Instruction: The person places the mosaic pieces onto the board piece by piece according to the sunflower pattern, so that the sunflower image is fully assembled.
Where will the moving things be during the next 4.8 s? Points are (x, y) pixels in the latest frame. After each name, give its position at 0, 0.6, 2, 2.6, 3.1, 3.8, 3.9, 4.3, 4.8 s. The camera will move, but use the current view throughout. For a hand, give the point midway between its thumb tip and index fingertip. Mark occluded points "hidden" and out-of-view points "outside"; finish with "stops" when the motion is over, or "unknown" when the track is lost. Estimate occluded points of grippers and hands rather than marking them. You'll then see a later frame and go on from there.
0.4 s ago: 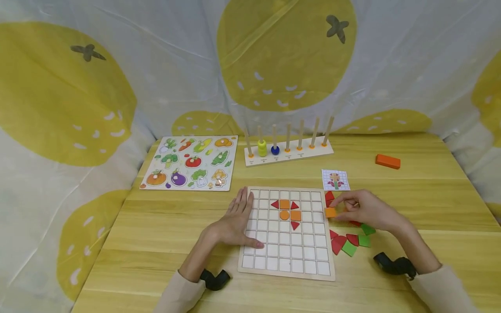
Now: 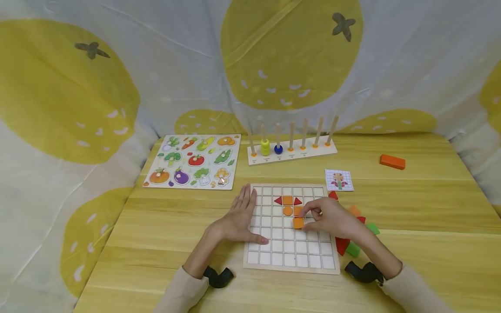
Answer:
orange square tile: (298, 223) (292, 221) stops
red triangle tile: (337, 235) (337, 235) (337, 235) (337, 235) (337, 235) (340, 221) (342, 222) (340, 220) (317, 215)
right hand: (297, 226) (288, 223) (334, 207) (341, 218) (335, 230) (337, 224) (338, 224) (337, 222) (315, 218)

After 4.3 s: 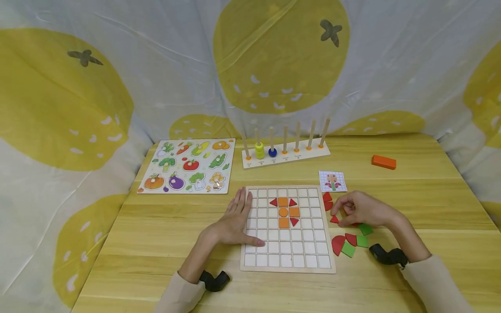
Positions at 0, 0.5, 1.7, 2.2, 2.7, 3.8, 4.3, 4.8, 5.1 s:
red triangle tile: (334, 220) (312, 215) (274, 223) stops
right hand: (332, 222) (310, 219) (269, 226) (269, 226) (273, 225) (329, 205) (345, 204) (347, 210) (345, 211)

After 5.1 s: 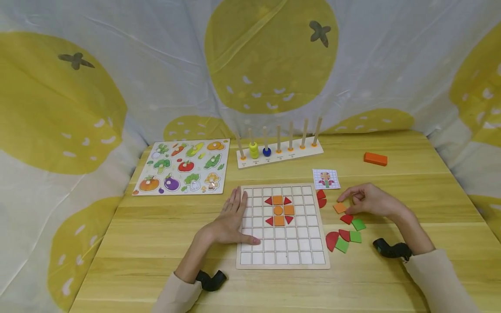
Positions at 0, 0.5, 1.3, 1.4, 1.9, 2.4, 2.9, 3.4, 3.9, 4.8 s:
orange square tile: (340, 207) (338, 207) (336, 204) (333, 202) (279, 211) (270, 210) (267, 210) stops
right hand: (338, 208) (337, 208) (335, 206) (330, 205) (278, 213) (268, 213) (265, 212) (264, 211) (296, 198) (338, 216)

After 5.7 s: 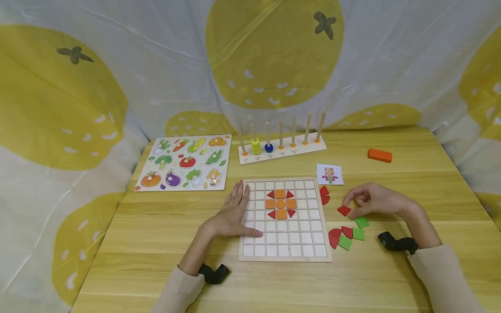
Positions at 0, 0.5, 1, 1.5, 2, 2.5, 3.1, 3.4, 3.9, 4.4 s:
green square tile: (362, 222) (360, 222) (351, 205) (343, 198) (290, 220) (284, 225) stops
right hand: (343, 213) (351, 216) (349, 207) (339, 201) (287, 222) (281, 228) (280, 229) (280, 229) (284, 226) (345, 228)

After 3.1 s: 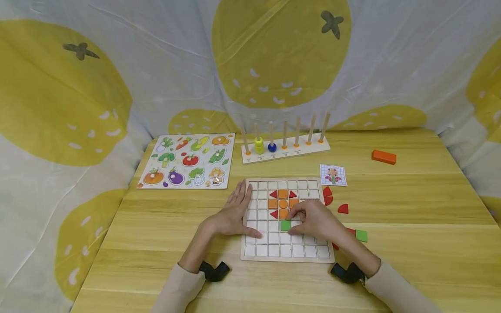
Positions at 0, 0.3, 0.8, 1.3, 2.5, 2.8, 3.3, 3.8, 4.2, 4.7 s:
green square tile: (362, 236) (362, 236) (362, 236) (362, 236) (362, 235) (354, 225) (352, 215) (352, 208) (332, 207) (289, 234)
green square tile: (348, 245) (348, 245) (348, 245) (348, 245) (345, 225) (344, 222) (343, 216) stops
red quarter-circle tile: (343, 209) (343, 209) (343, 209) (343, 209) (343, 209) (343, 208) (339, 201) (336, 196) stops
red quarter-circle tile: (351, 233) (351, 233) (351, 233) (351, 233) (352, 221) (351, 215) (345, 206) (344, 199) stops
red quarter-circle tile: (338, 234) (338, 234) (338, 234) (338, 234) (337, 218) (334, 215) (332, 212) stops
red quarter-circle tile: (336, 247) (336, 247) (336, 247) (336, 247) (333, 225) (333, 224) stops
right hand: (282, 230) (282, 229) (287, 226) (348, 229) (355, 229) (353, 222) (351, 215) (351, 211) (331, 212) (287, 237)

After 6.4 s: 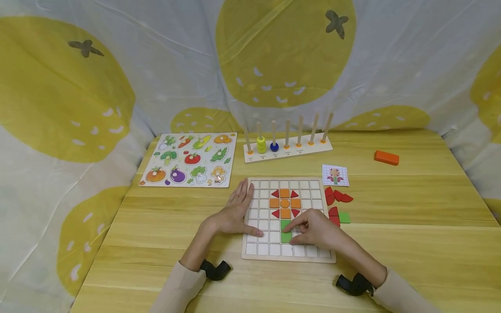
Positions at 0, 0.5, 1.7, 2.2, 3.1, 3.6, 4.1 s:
green square tile: (344, 217) hidden (335, 211) (290, 247) (287, 250) stops
right hand: (282, 240) (302, 218) (332, 216) (288, 249) (280, 255) (279, 256) (325, 204)

